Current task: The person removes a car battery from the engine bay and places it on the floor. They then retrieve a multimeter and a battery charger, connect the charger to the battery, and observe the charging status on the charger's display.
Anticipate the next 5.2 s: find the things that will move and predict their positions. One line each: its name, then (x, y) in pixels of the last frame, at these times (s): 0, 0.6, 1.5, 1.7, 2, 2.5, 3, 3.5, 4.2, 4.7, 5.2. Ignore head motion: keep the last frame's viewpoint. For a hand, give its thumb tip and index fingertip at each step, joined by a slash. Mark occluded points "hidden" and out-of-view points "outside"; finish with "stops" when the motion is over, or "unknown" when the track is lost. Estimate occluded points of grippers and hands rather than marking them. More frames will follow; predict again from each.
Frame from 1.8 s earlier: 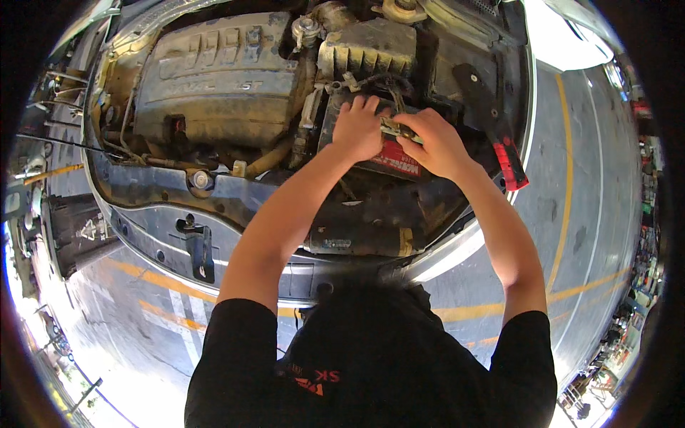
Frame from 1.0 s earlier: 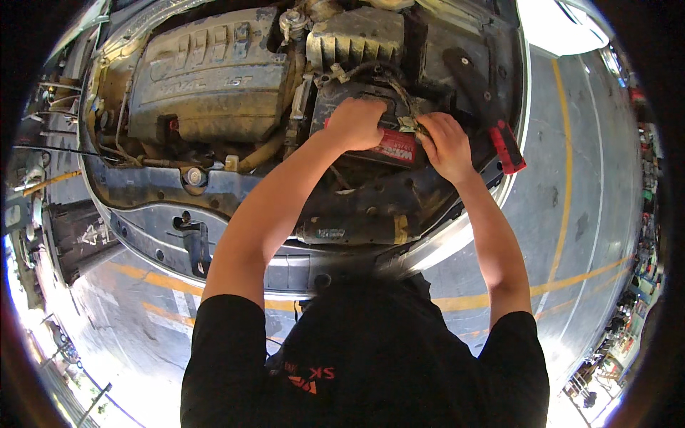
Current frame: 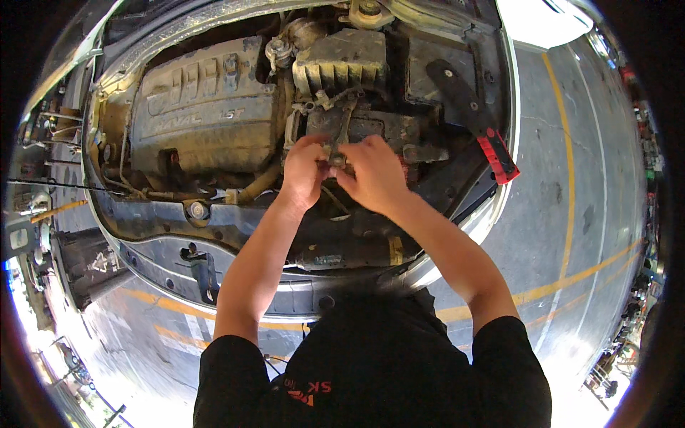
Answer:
metal battery hold-down bracket: (344, 128) (342, 132) (274, 56) (381, 45) (404, 62) (402, 51) (394, 42) (406, 52) (397, 85) (403, 60) (181, 244)
red and black folding work light: (476, 121) (476, 121) (476, 121) (476, 121) (476, 121) (476, 121) (482, 143) (489, 102) (485, 97) (490, 107) (490, 107)
left hand: (325, 150)/(328, 135) (338, 150)/(345, 145) (237, 124)/(246, 78) (346, 80)/(358, 52) (367, 61)/(383, 54) (367, 42)/(376, 27) (368, 43)/(362, 34) (380, 40)/(387, 23) (379, 80)/(390, 64) (377, 62)/(372, 46) (186, 262)/(183, 262)
right hand: (338, 171)/(345, 153) (347, 163)/(349, 147) (429, 182)/(430, 171) (433, 205)/(435, 193) (430, 208)/(431, 201) (452, 194)/(457, 184) (497, 184)/(505, 158) (492, 128)/(506, 121) (466, 124)/(478, 98) (434, 121)/(445, 103) (237, 264)/(239, 246)

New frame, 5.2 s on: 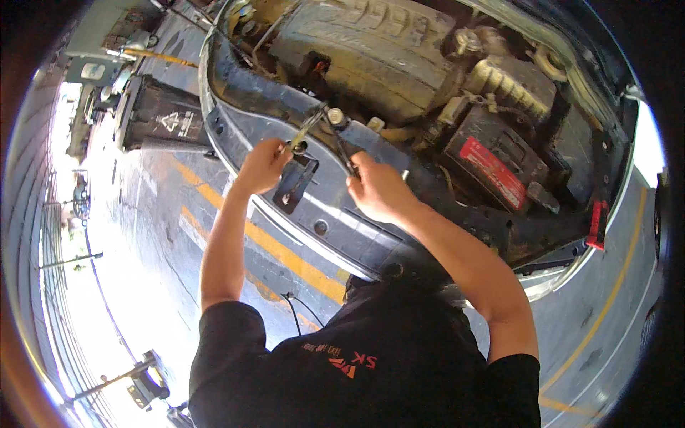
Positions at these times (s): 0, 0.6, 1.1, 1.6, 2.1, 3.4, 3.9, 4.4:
car battery with red label: (499, 160) (499, 160) (499, 160) (499, 160) (499, 160) (501, 162) (510, 158) (513, 158)
metal battery hold-down bracket: (303, 133) (302, 174) (297, 180) stops
battery terminal cable with black cover: (543, 198) (543, 198) (543, 198) (543, 198) (543, 201) (563, 190) stops
left hand: (290, 153)/(285, 152) (297, 188)/(290, 184) (398, 174)/(404, 166) (444, 241)/(451, 220) (448, 242)/(456, 224) (492, 172)/(483, 163) (499, 163)/(488, 151) (500, 146)/(494, 141)
right hand: (350, 182)/(359, 169) (398, 239)/(397, 210) (519, 249)/(525, 239) (520, 257)/(524, 251) (545, 215)/(559, 196) (561, 201)/(573, 208) stops

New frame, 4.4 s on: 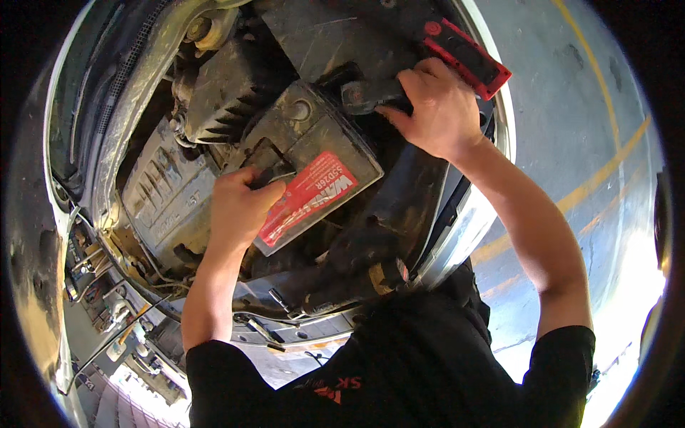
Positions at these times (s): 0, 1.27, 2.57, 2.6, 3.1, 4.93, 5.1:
car battery with red label: (300, 168) (355, 387) (560, 236) (566, 230) (625, 195) hidden hidden
battery terminal cable with black cover: (370, 96) (349, 146) hidden hidden hidden hidden hidden
left hand: (275, 189)/(271, 186) (356, 402)/(355, 401) (557, 246)/(555, 247) (563, 240)/(560, 240) (626, 197)/(623, 196) unknown
right hand: (390, 109)/(409, 89) (428, 148)/(436, 109) (592, 323)/(592, 321) (593, 322)/(593, 320) (603, 319)/(600, 321) unknown

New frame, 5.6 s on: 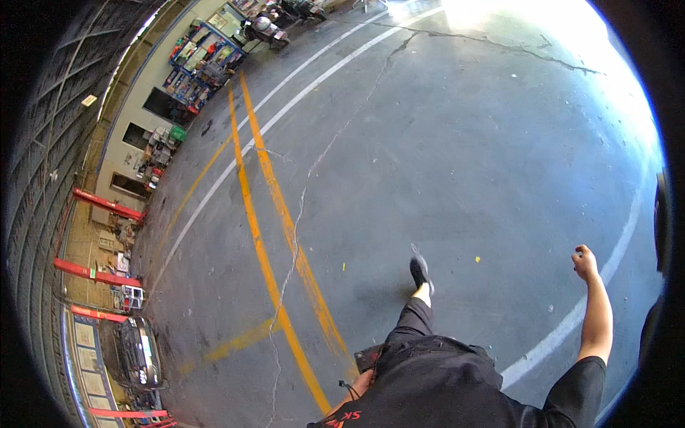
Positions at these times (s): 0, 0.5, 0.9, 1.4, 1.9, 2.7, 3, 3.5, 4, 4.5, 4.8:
car battery with red label: (368, 358) (362, 246) (331, 171) (324, 115) (308, 69) (302, 47) (296, 40) (311, 26) (322, 28) stops
left hand: (375, 370)/(372, 375) (360, 246)/(359, 249) (334, 167)/(334, 169) (329, 108)/(328, 109) (306, 64)/(306, 65) (299, 42)/(300, 43) (295, 36)/(295, 37) (309, 22)/(310, 24) (320, 24)/(320, 26) (323, 26)/(323, 26) (317, 23)/(317, 23)
right hand: (575, 259)/(577, 254) (559, 125)/(559, 120) (470, 72)/(472, 72) (455, 34)/(460, 35) (391, 9)/(394, 8) (367, 1)/(371, 1) outside outside (312, 7)/(313, 8) (295, 7)/(297, 9) (306, 8)/(308, 9)

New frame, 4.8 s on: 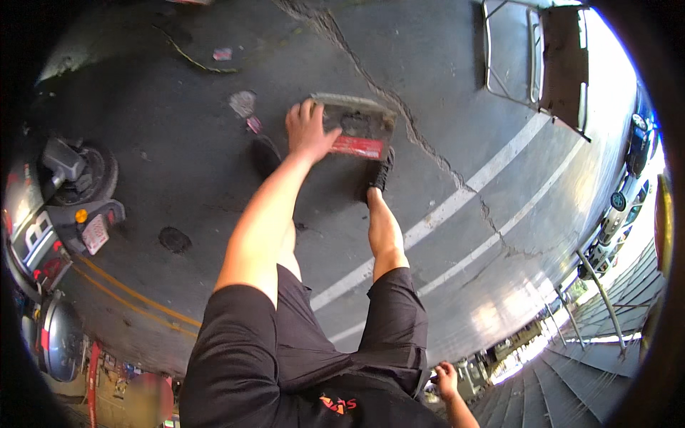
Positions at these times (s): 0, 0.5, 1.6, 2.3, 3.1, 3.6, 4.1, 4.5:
left hand: (334, 131)/(319, 113) (185, 341)/(197, 329) (131, 372)/(131, 369) (79, 323)/(78, 320) (57, 302)/(58, 303) (29, 271)/(33, 272) unknown
right hand: (440, 369)/(441, 364) (234, 394)/(204, 379) (97, 378)/(89, 367) (74, 281)/(82, 282) unknown

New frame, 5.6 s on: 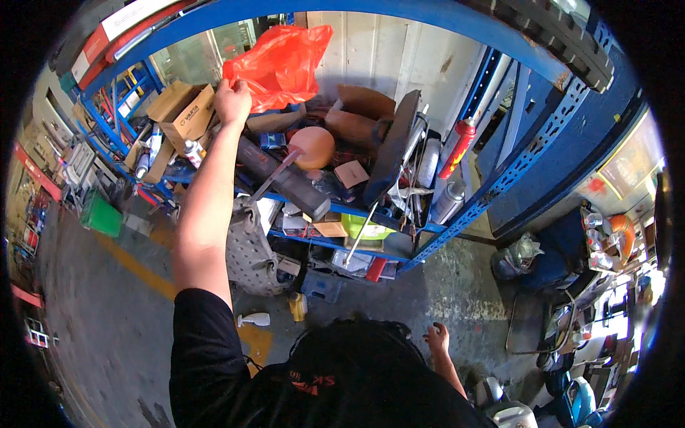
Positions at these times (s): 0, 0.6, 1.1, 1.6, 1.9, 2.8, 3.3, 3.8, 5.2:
red plastic bag: (278, 67) (285, 78) (358, 110) stops
open cardboard box: (184, 113) (184, 113) (184, 113) (184, 113) (184, 113) (184, 113) (174, 116) (172, 119) (158, 122)
left hand: (243, 79)/(238, 81) (231, 78)/(233, 78) (338, 164)/(325, 158) (164, 303)/(172, 305) (151, 317)/(155, 322) (120, 311)/(120, 316) (117, 212)/(117, 208) (170, 159)/(173, 147) (150, 165)/(156, 159)
right hand: (430, 328)/(434, 324) (428, 316)/(431, 311) (432, 308)/(433, 305) (414, 309)/(417, 302) (354, 306)/(359, 301) (184, 124)/(184, 104) (179, 143)/(177, 140) (179, 138)/(192, 127) (109, 212)/(122, 192)

